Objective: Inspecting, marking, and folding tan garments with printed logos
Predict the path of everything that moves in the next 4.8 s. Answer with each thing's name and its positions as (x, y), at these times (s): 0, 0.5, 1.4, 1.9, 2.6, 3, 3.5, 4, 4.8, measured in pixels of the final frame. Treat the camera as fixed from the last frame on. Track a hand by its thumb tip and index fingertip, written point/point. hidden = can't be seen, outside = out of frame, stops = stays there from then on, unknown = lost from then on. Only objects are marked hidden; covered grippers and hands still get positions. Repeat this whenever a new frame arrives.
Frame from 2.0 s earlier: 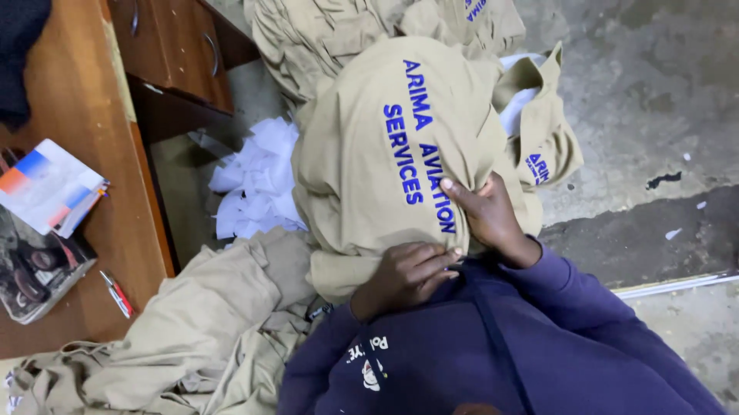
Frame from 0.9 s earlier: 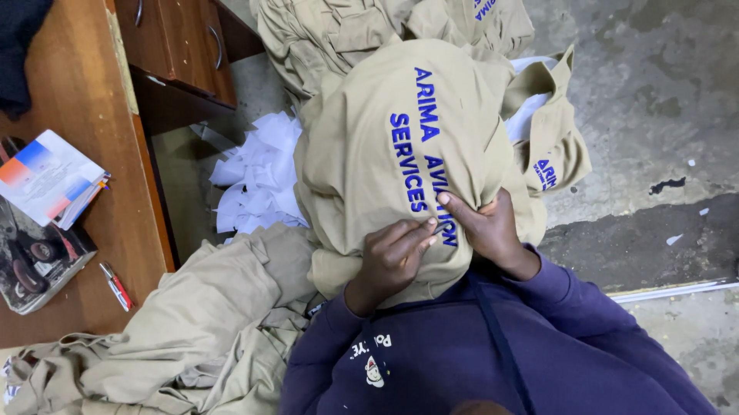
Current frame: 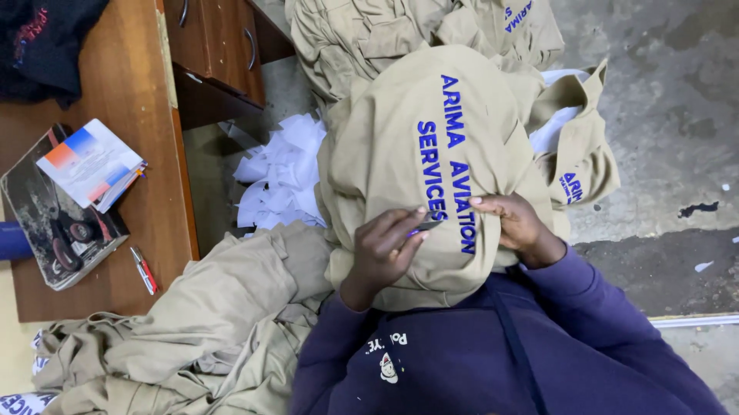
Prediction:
small purple-handled thread snips: (420, 229) (415, 227) (419, 222) (417, 220) (418, 219) (419, 214) stops
left hand: (428, 231)/(429, 215) (419, 228)/(420, 215) (422, 225)/(423, 215) (423, 223)/(422, 205) (425, 221)/(426, 204) (423, 220)/(423, 207) (425, 221)/(425, 204) (422, 219)/(425, 203) (423, 215)/(425, 207)
right hand: (468, 197)/(469, 212) (468, 190)/(455, 209) (477, 200)/(458, 207) (474, 202)/(464, 218) (485, 210)/(465, 210) (476, 216)/(454, 205) (472, 220)/(452, 204) (475, 220)/(458, 211) (477, 225)/(465, 225)

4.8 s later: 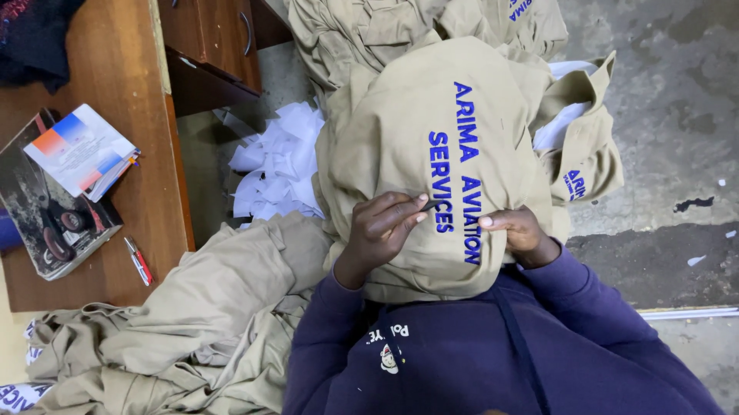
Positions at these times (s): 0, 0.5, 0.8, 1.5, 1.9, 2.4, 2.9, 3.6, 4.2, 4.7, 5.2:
small purple-handled thread snips: (424, 209) (428, 224) (445, 226) (427, 193) (426, 196) (434, 195) (433, 191) (419, 193) (422, 187) (420, 184) (422, 181)
left hand: (426, 212)/(427, 204) (438, 223)/(437, 203) (452, 228)/(453, 211) (432, 200)/(434, 179) (431, 201)/(433, 181) (435, 198)/(437, 179) (432, 193)/(436, 181) (420, 198)/(420, 177) (421, 193)/(424, 180) (421, 190)/(422, 177) (416, 191)/(420, 170)
right hand: (479, 222)/(467, 222) (539, 208)/(475, 186) (469, 193)/(460, 167) (466, 182)/(456, 153) (465, 183)/(456, 155) (461, 186)/(453, 158) (455, 190)/(446, 165) (467, 202)/(446, 181) (467, 210)/(449, 186) (461, 206)/(441, 186) (460, 218)/(440, 191)

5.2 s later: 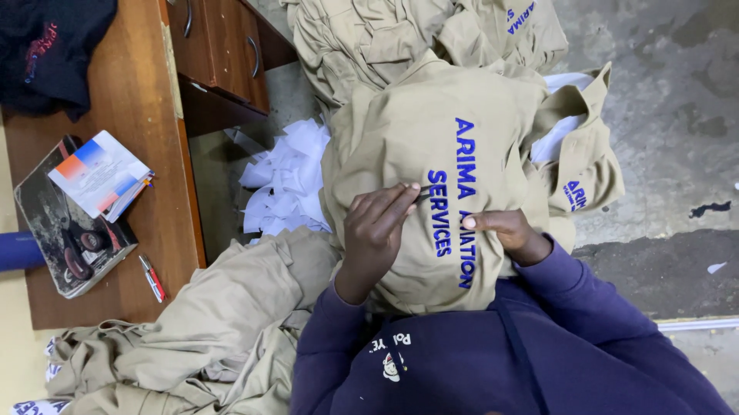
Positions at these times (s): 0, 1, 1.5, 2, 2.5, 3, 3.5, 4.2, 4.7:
tan shirt with blue embroidered logos: (430, 195) (431, 196) (431, 195) (430, 195) (421, 198) (403, 199) (408, 200) (420, 191) (423, 190)
small purple-handled thread snips: (418, 196) (419, 203) (415, 203) (414, 199) (382, 160) (413, 234) (442, 300) (430, 287) (525, 286)
left hand: (413, 205)/(415, 186) (429, 204)/(425, 186) (430, 200)/(428, 182) (426, 198)/(423, 183) (425, 161)/(408, 111) (332, 123)/(314, 129) (442, 294)/(464, 282) (447, 300)/(453, 285) (529, 305)/(541, 291)
right hand: (459, 230)/(438, 204) (467, 220)/(445, 204) (459, 220)/(436, 202) (461, 223)/(439, 200) (448, 255)/(426, 228) (438, 193)/(433, 161) (488, 129)/(489, 126) (468, 192)/(487, 166) (426, 238)/(419, 201)

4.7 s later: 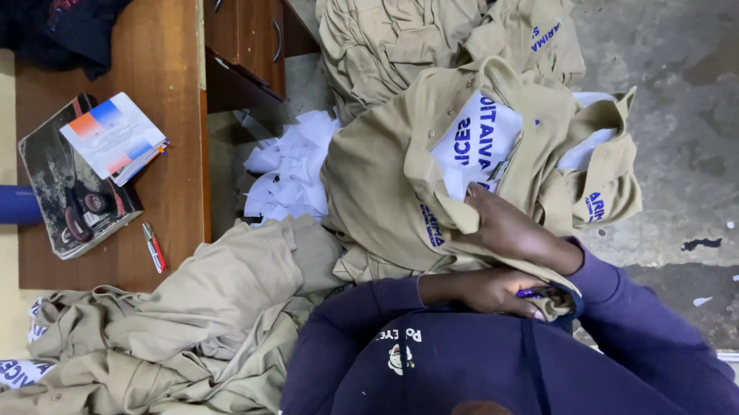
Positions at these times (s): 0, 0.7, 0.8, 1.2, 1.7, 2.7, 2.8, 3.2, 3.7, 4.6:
tan shirt with blue embroidered logos: (445, 188) (454, 183) stops
small purple-handled thread snips: (535, 293) (478, 234) (483, 233) (461, 203) (473, 198) (468, 205) (471, 206) (472, 204) (468, 202) (467, 219)
left hand: (537, 312)/(549, 299) (488, 241)/(487, 200) (487, 245)/(493, 208) (472, 209)/(469, 181) (480, 207)/(477, 185) (474, 212)/(469, 188) (476, 213)/(471, 190) (477, 211)/(470, 188) (473, 208)/(468, 184) (475, 222)/(473, 197)
right hand: (446, 234)/(441, 198) (504, 189)/(495, 177) (510, 188)/(500, 176) (499, 185)/(495, 166) (496, 182)/(494, 160) (495, 185)/(495, 160) (496, 185)/(496, 161) (490, 187)/(494, 163) (491, 188)/(495, 161) (497, 186)/(498, 162)

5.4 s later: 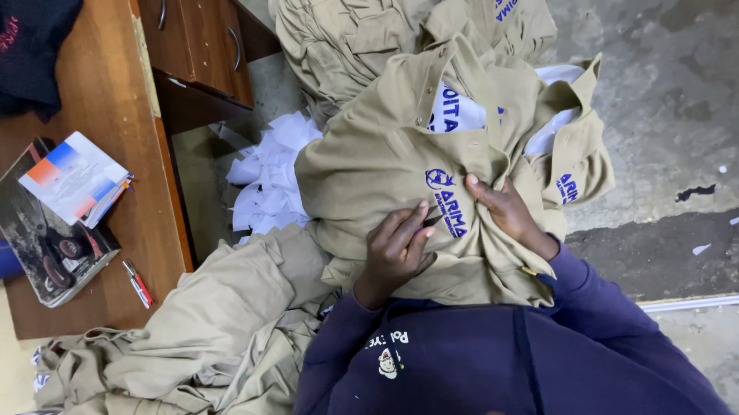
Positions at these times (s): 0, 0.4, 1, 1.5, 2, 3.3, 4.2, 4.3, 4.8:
small purple-handled thread snips: (428, 222) (432, 234) (436, 225) (435, 222) (415, 212) (422, 192) (420, 222) (418, 219) (430, 200)
left hand: (434, 227)/(429, 202) (437, 237)/(432, 213) (437, 230)/(437, 214) (436, 227)/(434, 209) (430, 226)/(441, 208) (425, 209)/(433, 199) (433, 224)/(421, 202) (432, 221)/(418, 200) (439, 205)/(425, 186)
right hand: (468, 177)/(463, 157) (467, 176)/(462, 155) (466, 175)/(461, 155) (459, 176)/(455, 154) (449, 191)/(449, 166) (454, 197)/(450, 178) (460, 213)/(458, 196) (457, 215)/(455, 193) (450, 214)/(450, 191)

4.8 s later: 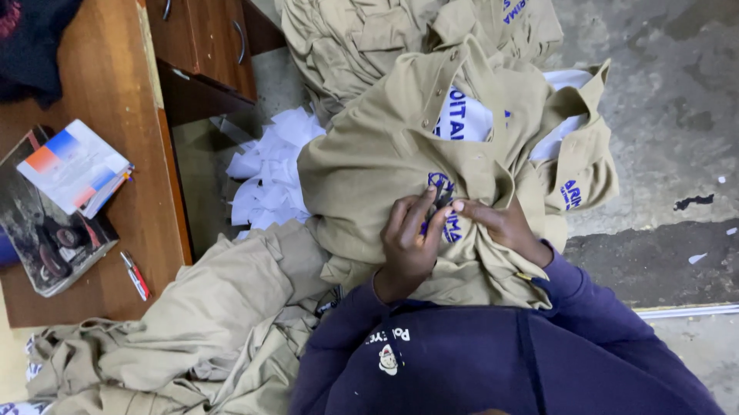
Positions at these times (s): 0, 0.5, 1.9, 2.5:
small purple-handled thread snips: (438, 203) (439, 208) (430, 196) (471, 300)
left hand: (446, 208)/(432, 188) (447, 210)/(433, 192) (436, 204)/(428, 190) (475, 313)/(492, 287)

